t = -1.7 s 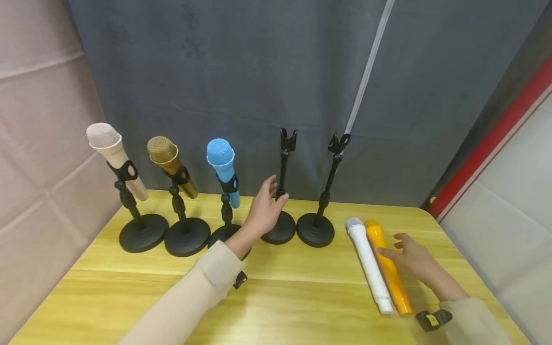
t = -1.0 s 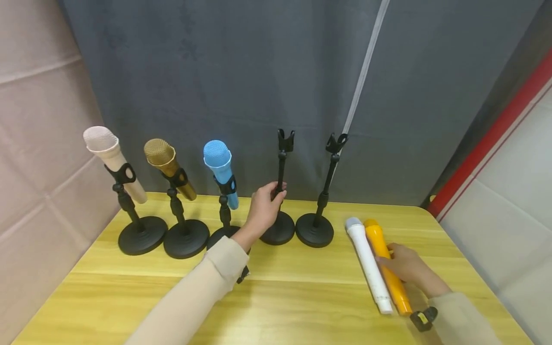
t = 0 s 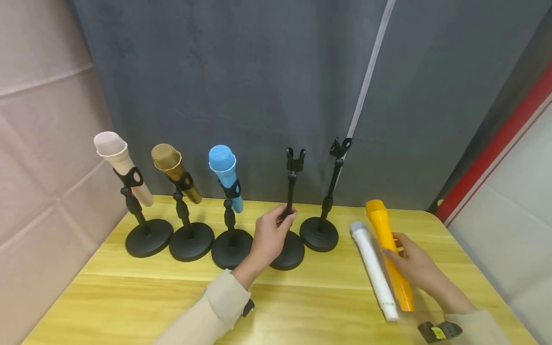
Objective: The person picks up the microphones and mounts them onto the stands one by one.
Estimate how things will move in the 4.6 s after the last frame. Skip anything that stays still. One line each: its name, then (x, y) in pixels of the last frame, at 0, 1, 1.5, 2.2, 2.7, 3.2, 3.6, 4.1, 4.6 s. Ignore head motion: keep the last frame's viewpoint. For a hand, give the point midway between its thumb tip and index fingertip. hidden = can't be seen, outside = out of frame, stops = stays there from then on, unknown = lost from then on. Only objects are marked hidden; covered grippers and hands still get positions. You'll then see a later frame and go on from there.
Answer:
orange microphone: (389, 253) (354, 232) (357, 209) (349, 157) (336, 142) (325, 150) (324, 157) stops
black microphone stand: (289, 210) (306, 228) stops
left hand: (297, 215) (315, 237) stops
right hand: (387, 243) (348, 227) (341, 215) (337, 160) (323, 145) (311, 152) (307, 160) (305, 169) (305, 168)

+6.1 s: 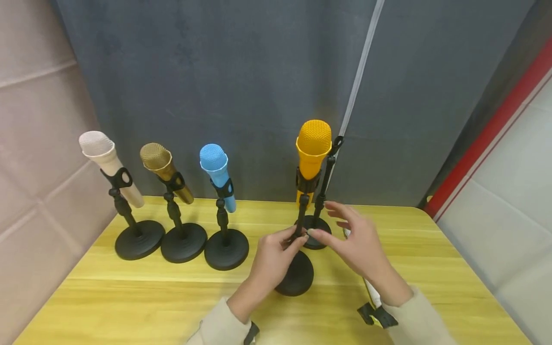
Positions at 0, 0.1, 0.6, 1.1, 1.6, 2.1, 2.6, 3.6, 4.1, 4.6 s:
orange microphone: (310, 163) (310, 163) (309, 163) (311, 164) (310, 164) (309, 163) (309, 163) (304, 195) stops
black microphone stand: (299, 229) (299, 229) (299, 230) (299, 229) (298, 230) (298, 231) (298, 230) (297, 239) stops
left hand: (308, 235) (307, 236) (301, 243) (303, 245) (303, 249) (301, 248) (303, 247) (308, 235) (307, 236) (295, 240)
right hand: (318, 217) (316, 231) (299, 279) (290, 276) (289, 273) (289, 276) (289, 274) stops

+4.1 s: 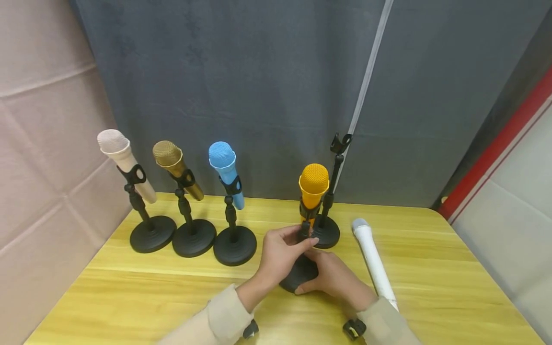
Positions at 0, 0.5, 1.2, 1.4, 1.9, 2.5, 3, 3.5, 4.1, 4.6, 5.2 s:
left hand: (314, 235) (302, 238) (310, 236) (311, 235) (311, 235) (309, 238) (308, 243) (309, 242) (312, 235) (313, 236) (313, 241)

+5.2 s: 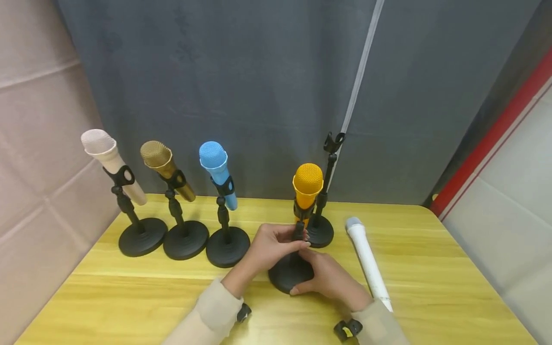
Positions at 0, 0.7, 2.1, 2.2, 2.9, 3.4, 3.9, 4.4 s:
orange microphone: (305, 196) (307, 197) (284, 189) (281, 187) (276, 185) stops
black microphone stand: (298, 239) (297, 241) (279, 232) (276, 230) (273, 228) stops
left hand: (308, 241) (293, 272) (277, 269) (275, 267) (271, 265) (270, 268) (304, 243) (324, 213)
right hand: (289, 269) (291, 272) (278, 266) (276, 264) (274, 259) (289, 258) (336, 253) (364, 247)

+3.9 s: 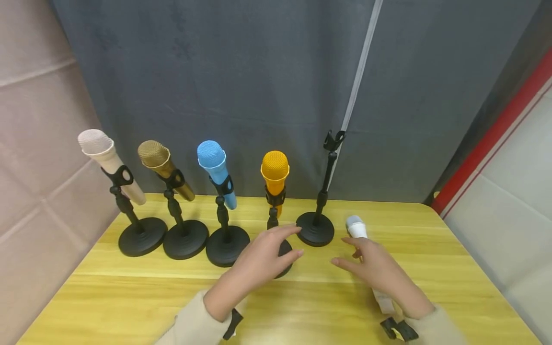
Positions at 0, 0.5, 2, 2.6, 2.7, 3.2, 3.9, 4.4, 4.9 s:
white microphone with gray head: (367, 261) (367, 261) (372, 257) (383, 237) (383, 234) (381, 207) (379, 172) (379, 148) (382, 123)
black microphone stand: (323, 195) (323, 195) (324, 194) (326, 204) (327, 207) (329, 219) stops
left hand: (303, 242) (324, 212) (330, 195) (332, 207) (333, 209) (338, 221) stops
right hand: (337, 252) (365, 246) (365, 252) (377, 231) (378, 226) (377, 204) (372, 168) (368, 148) (362, 131)

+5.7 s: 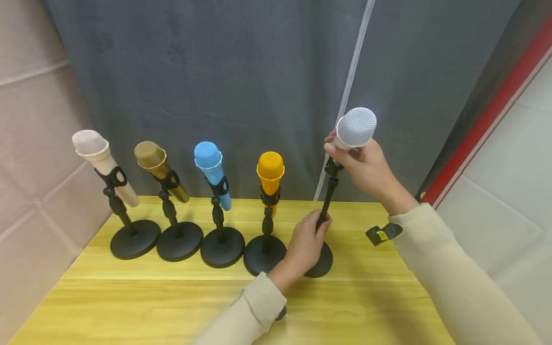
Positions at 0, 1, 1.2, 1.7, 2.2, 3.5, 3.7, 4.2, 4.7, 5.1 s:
white microphone with gray head: (345, 141) (346, 142) (346, 142) (343, 152) stops
right hand: (329, 142) (327, 152) (328, 152) (326, 157) (332, 173) (311, 262) stops

